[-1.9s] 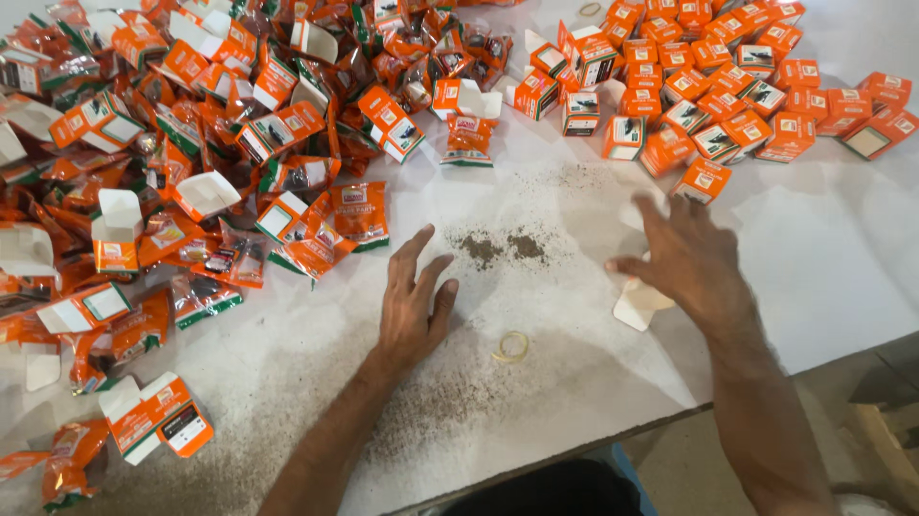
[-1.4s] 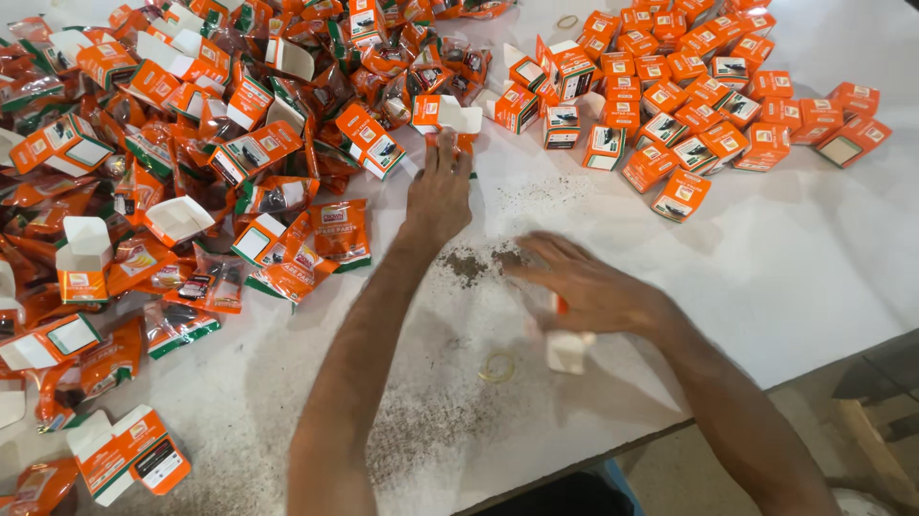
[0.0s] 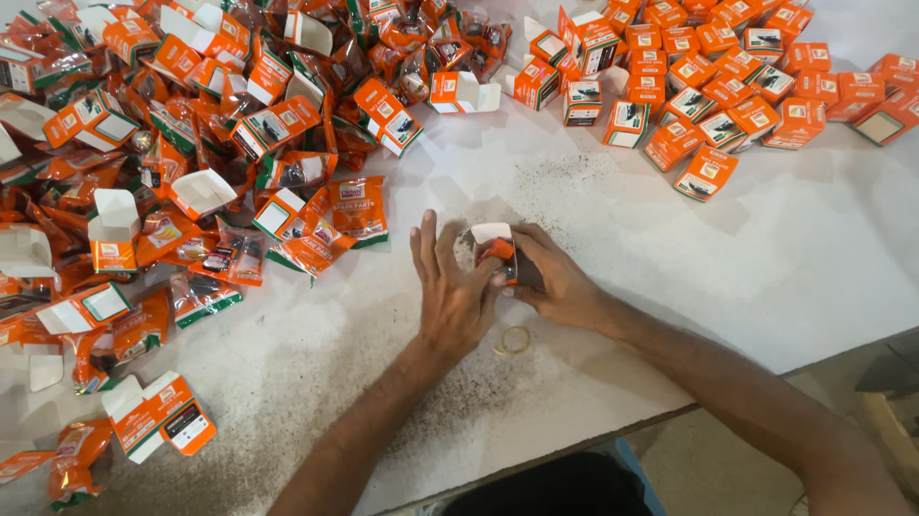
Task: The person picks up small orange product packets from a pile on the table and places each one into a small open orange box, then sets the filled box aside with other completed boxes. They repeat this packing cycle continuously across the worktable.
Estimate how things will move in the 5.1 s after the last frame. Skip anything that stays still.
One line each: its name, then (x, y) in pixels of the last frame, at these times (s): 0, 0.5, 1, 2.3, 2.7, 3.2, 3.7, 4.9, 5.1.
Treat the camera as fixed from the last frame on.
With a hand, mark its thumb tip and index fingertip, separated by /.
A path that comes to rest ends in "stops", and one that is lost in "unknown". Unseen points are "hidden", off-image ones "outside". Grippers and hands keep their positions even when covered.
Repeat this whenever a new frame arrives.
small orange box: (626, 123) (626, 123) (626, 123) hidden (656, 141) hidden hidden hidden hidden
small orange box: (495, 258) (499, 260) (499, 263) (605, 124) (559, 176) (666, 103) (620, 48) stops
small orange box: (388, 116) (388, 116) (388, 116) (388, 116) (388, 116) (388, 116) (388, 116) (411, 180) (403, 164)
small orange box: (461, 92) (461, 92) (461, 92) (461, 92) (461, 92) (461, 92) (435, 124) (377, 161) (377, 161)
small orange box: (593, 43) (593, 43) (593, 43) (593, 43) (593, 43) (593, 43) (471, 45) (502, 140) (535, 182)
small orange box: (547, 44) (547, 44) (547, 44) (547, 44) (547, 44) (547, 44) hidden (480, 124) (502, 127)
small orange box: (582, 102) (582, 102) (582, 102) (623, 85) (573, 140) hidden hidden hidden hidden
orange product packet: (358, 209) (358, 209) (358, 209) (358, 209) (358, 209) (358, 209) (358, 209) (358, 209) (365, 192)
left hand: (498, 276)/(498, 258) (495, 242)/(495, 239) (497, 256)/(492, 245) (471, 270)/(459, 242) (474, 270)/(458, 238) (466, 267)/(449, 238) (457, 264)/(441, 237) (407, 229)/(398, 207) (386, 196)/(353, 174)
right hand: (507, 293)/(497, 236) (505, 286)/(515, 232) (510, 289)/(502, 256) (603, 150)/(612, 101) (562, 209)/(561, 158) (656, 132)/(695, 71) (451, 87)/(495, 31) (432, 176)/(397, 174) (434, 173)/(421, 134)

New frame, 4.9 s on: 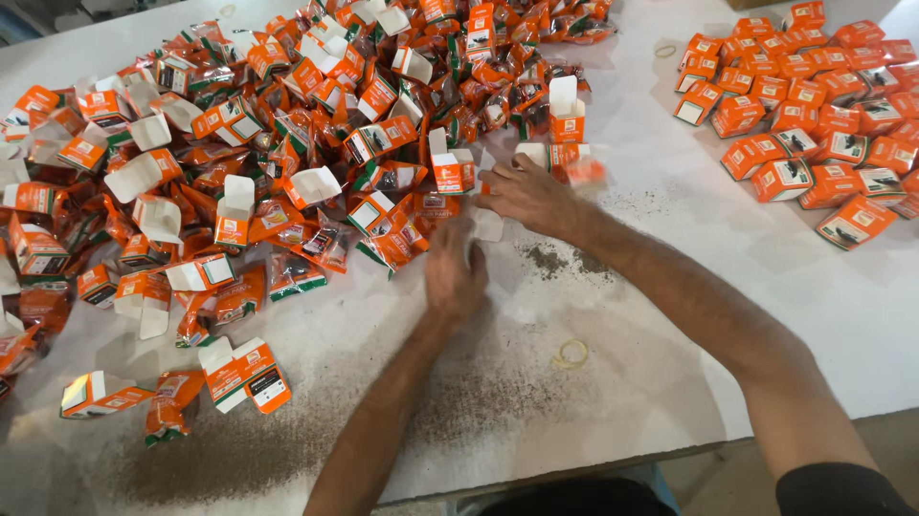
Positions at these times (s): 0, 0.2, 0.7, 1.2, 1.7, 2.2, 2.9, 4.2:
small orange box: (488, 201) (486, 185) (515, 283) (515, 276) (514, 278) (514, 286) (524, 287) (705, 208)
small orange box: (583, 172) (613, 210) (613, 210) (613, 210) (613, 210) (613, 210) (613, 210) (540, 272)
small orange box: (557, 158) (582, 161) stops
orange product packet: (438, 212) (442, 208) (457, 258) (520, 281) (517, 279) hidden hidden hidden
orange product packet: (398, 239) (398, 239) (398, 239) (398, 239) (398, 239) (398, 239) (398, 239) (437, 261)
left hand: (476, 245)/(472, 223) (457, 214)/(431, 192) (465, 273)/(456, 247) (517, 304)/(518, 279) (513, 276)/(517, 264) (507, 277)/(507, 281) (516, 309)/(519, 297) (425, 280)/(424, 252)
right hand: (503, 201)/(472, 195) (508, 197)/(502, 161) (528, 313)/(523, 270) (527, 316)/(522, 268) (528, 310)/(536, 252) (534, 311)/(523, 277) (530, 311)/(531, 285) (553, 273)/(550, 265)

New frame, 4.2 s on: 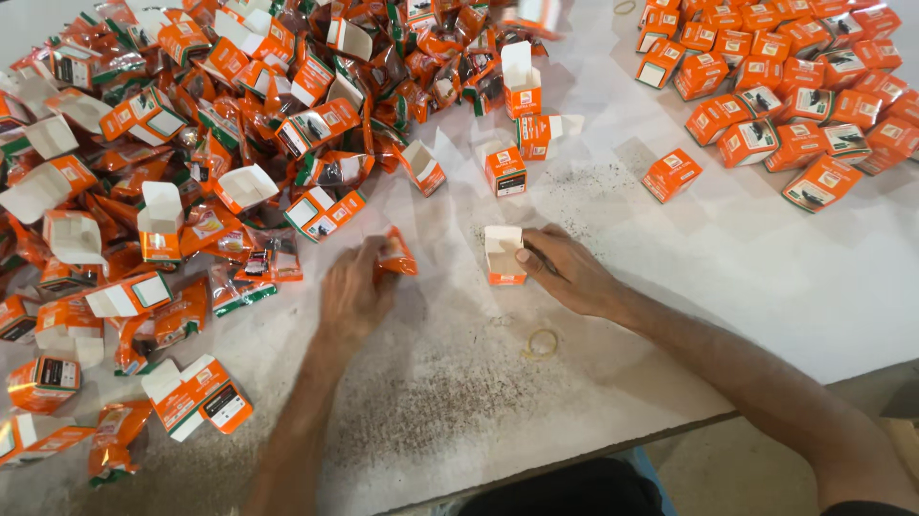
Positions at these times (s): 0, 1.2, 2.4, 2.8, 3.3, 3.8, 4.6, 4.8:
small orange box: (422, 168) (422, 168) (422, 168) (422, 168) (423, 165) (515, 246) (504, 262) (503, 263)
small orange box: (504, 258) (491, 269) (499, 276) (497, 275) (568, 202) (631, 140) stops
orange product packet: (395, 254) (494, 273) hidden hidden hidden hidden hidden hidden
orange product packet: (336, 169) (336, 169) (336, 169) (336, 169) (336, 169) (336, 169) (443, 243) (463, 250)
left hand: (387, 272)/(383, 243) (488, 272)/(481, 257) (478, 280)/(484, 253) (495, 291)/(493, 275) (455, 223)/(450, 188) (409, 194)/(391, 163) (444, 263)/(437, 246) (467, 266)/(449, 249)
right hand: (519, 255)/(517, 246) (502, 302)/(493, 241) (509, 302)/(501, 265) (506, 299)/(507, 260) (557, 233)/(560, 198) (508, 280)/(521, 218) (507, 295)/(507, 245) (504, 295)/(506, 244)

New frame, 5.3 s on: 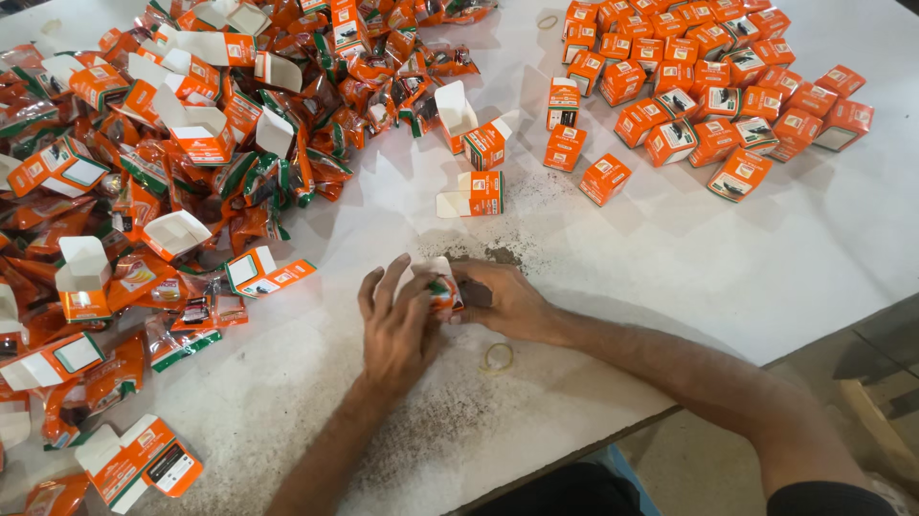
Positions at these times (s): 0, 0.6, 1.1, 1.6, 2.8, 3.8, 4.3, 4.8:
small orange box: (442, 291) (442, 286) (431, 292) (440, 295) (585, 184) stops
small orange box: (477, 193) (477, 193) (477, 193) (477, 193) (477, 200) (453, 270) (442, 264) (442, 276)
orange product packet: hidden hidden hidden hidden hidden (372, 219) (453, 291) (450, 283)
left hand: (442, 316)/(431, 293) (439, 287)/(408, 258) (423, 293)/(436, 287) (438, 302)/(444, 275) (382, 250)/(375, 225) (353, 233)/(351, 212) (445, 296)/(441, 277) (441, 291)/(415, 257)
right hand: (450, 321)/(442, 269) (454, 319)/(446, 266) (457, 318)/(449, 282) (455, 314)/(466, 260) (495, 224)/(492, 173) (464, 294)/(455, 248) (465, 311)/(453, 267) (460, 316)/(452, 267)

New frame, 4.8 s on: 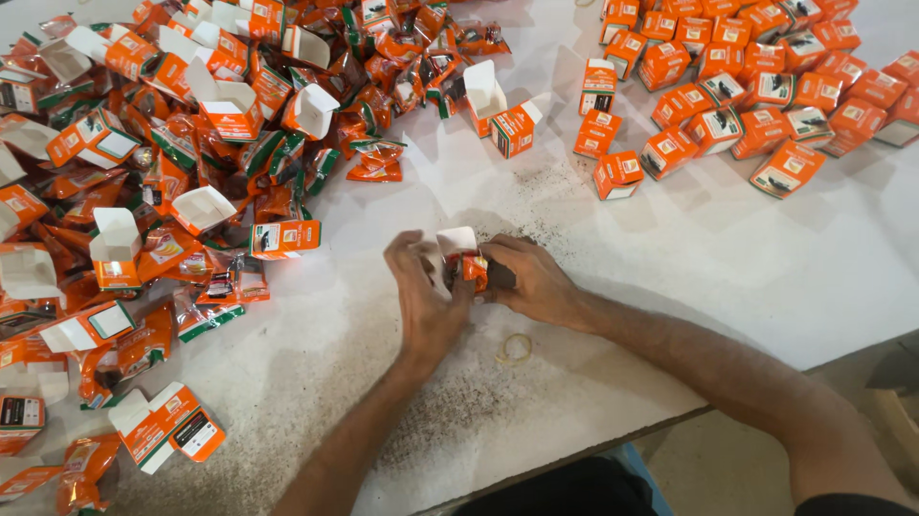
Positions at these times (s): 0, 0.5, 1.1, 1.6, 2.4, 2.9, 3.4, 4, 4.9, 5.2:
small orange box: (464, 262) (460, 265) (470, 273) (487, 269) (611, 141) stops
small orange box: (484, 99) (484, 99) (484, 99) (484, 99) (484, 99) (536, 188) (480, 256) (472, 253) (466, 258) (468, 263)
small orange box: (515, 129) (515, 129) (515, 129) (515, 129) (522, 124) (465, 162) (455, 170) stops
orange product packet: (375, 161) (375, 161) (375, 161) (375, 161) (375, 161) (375, 161) (401, 227) (481, 262) (462, 258) hidden
left hand: (461, 277)/(437, 242) (471, 272)/(465, 261) (469, 281)/(466, 256) (478, 292)/(466, 282) (523, 161)/(519, 113) (439, 180)/(419, 157) (408, 233)/(392, 209) (474, 267)/(474, 246) (448, 251)/(468, 244) (468, 250)/(468, 246)
right hand: (480, 303)/(474, 253) (482, 294)/(466, 253) (481, 292)/(482, 251) (479, 294)/(483, 248) (541, 210)/(535, 185) (524, 214)/(546, 162) (492, 287)/(485, 243) (483, 292)/(473, 247) (493, 285)/(478, 247) (490, 285)/(476, 250)

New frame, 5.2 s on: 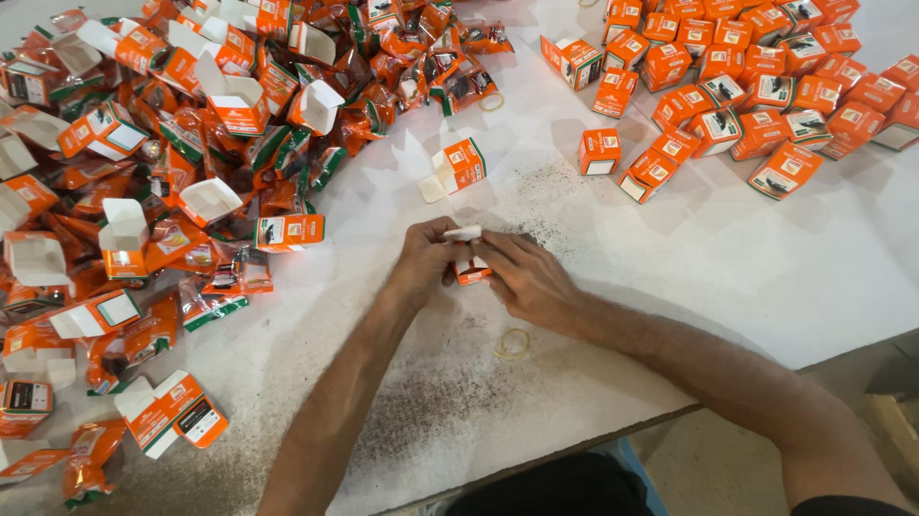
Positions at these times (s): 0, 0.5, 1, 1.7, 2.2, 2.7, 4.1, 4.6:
small orange box: (470, 259) (474, 260) (475, 269) (580, 100) stops
small orange box: (458, 168) (458, 168) (458, 168) (537, 194) (509, 218) (482, 239) (472, 251) (475, 257)
orange product packet: (465, 87) (465, 87) (465, 87) (465, 87) (477, 110) (399, 219) (473, 253) hidden
left hand: (470, 247)/(470, 243) (471, 276)/(470, 257) (471, 294)/(470, 279) (515, 188)/(534, 155) (493, 127)/(496, 93) (416, 241)/(401, 220) (460, 241)/(461, 247) (476, 276)/(476, 251)
right hand: (491, 282)/(477, 246) (487, 281)/(492, 236) (489, 286)/(479, 259) (522, 218)/(549, 162) (510, 242)/(511, 204) (488, 269)/(487, 224) (488, 279)/(475, 244) (483, 272)/(496, 237)

